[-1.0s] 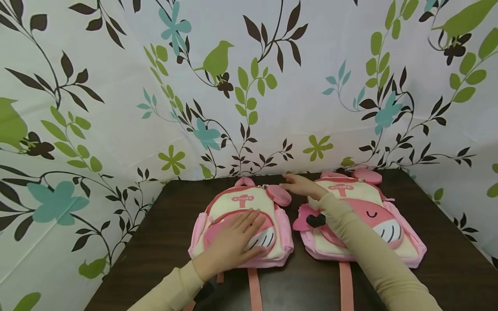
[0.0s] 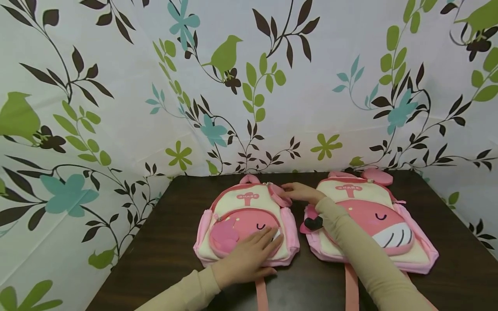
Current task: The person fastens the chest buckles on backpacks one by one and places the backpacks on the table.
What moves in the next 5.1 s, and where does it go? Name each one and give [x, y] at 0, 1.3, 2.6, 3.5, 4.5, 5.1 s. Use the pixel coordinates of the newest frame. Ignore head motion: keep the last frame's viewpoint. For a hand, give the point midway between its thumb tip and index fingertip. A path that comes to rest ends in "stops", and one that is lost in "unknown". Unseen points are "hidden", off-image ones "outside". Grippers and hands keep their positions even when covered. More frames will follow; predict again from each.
pink whale backpack: [248, 224] [249, 222] [262, 214] [272, 210] stops
left hand: [279, 259] [279, 254] [282, 231] [281, 222] [276, 216] [269, 215]
right hand: [280, 192] [268, 199] [278, 168] [283, 162] [284, 148] [282, 149]

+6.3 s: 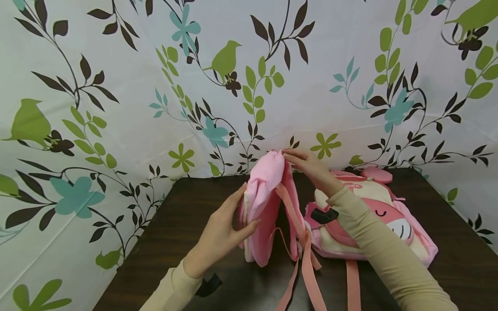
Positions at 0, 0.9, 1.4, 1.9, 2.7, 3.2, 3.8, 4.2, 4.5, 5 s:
pink whale backpack: [266, 206] [263, 206] [261, 205] [259, 205] [254, 209] [252, 210] [248, 211] [245, 213] stops
left hand: [251, 206] [244, 203] [240, 199] [239, 188] [239, 191] [236, 201] [227, 213] [223, 217] [221, 218] [213, 215]
right hand: [282, 154] [284, 164] [283, 168] [282, 168] [278, 173] [280, 176] [278, 189] [273, 194] stops

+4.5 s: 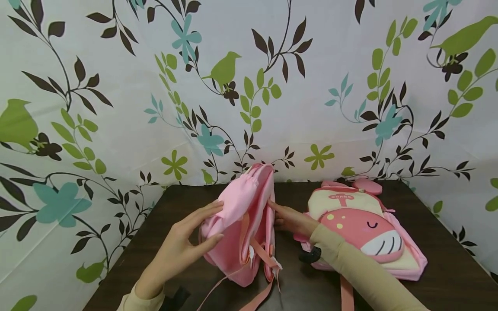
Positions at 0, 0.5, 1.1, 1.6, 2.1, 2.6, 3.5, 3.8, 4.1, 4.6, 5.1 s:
left hand: [218, 227] [209, 224] [199, 217] [194, 219] [190, 225] [186, 230] [187, 237] [187, 237] [186, 237] [185, 241] [183, 224]
right hand: [265, 208] [266, 207] [269, 203] [271, 201] [270, 201] [266, 202] [256, 201] [255, 201] [256, 201] [256, 202] [258, 191]

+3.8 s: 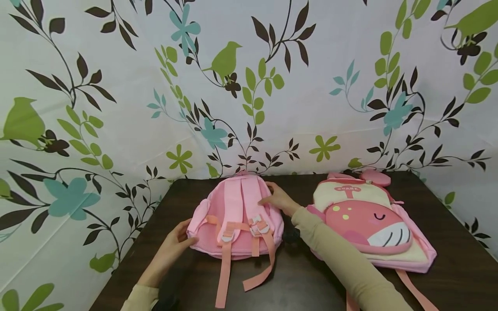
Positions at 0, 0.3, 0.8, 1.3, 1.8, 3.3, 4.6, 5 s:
left hand: [192, 230] [191, 230] [190, 234] [188, 218] [213, 210] [238, 229] [233, 222] [228, 223]
right hand: [259, 194] [260, 195] [261, 196] [262, 185] [256, 188] [250, 220] stops

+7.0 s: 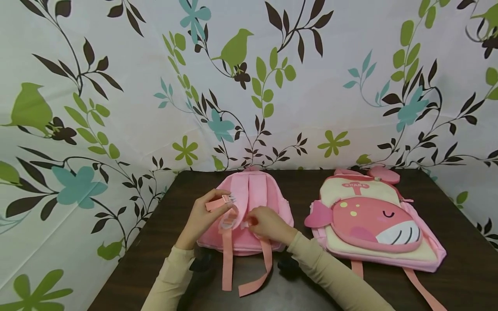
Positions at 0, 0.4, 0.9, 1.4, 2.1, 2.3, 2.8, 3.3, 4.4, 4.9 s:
left hand: [227, 202] [229, 202] [233, 204] [237, 205] [236, 205] [237, 205] [240, 205] [242, 209] [243, 211] [242, 223]
right hand: [245, 228] [250, 220] [252, 211] [251, 206] [251, 205] [251, 205] [250, 206] [250, 206] [249, 210] [247, 221]

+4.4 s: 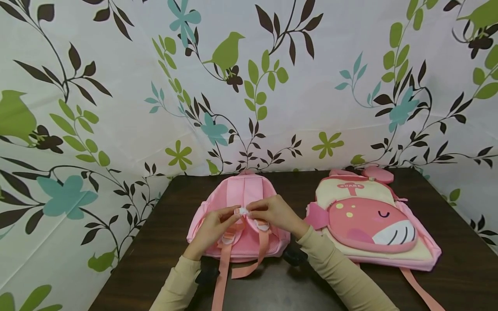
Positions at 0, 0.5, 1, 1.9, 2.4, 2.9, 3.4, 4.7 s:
left hand: [238, 215] [238, 228] [237, 232] [258, 165] [291, 155] [311, 173] [321, 186] [329, 193]
right hand: [244, 215] [243, 226] [244, 230] [312, 178] [364, 183] [349, 223] [343, 246] [341, 248]

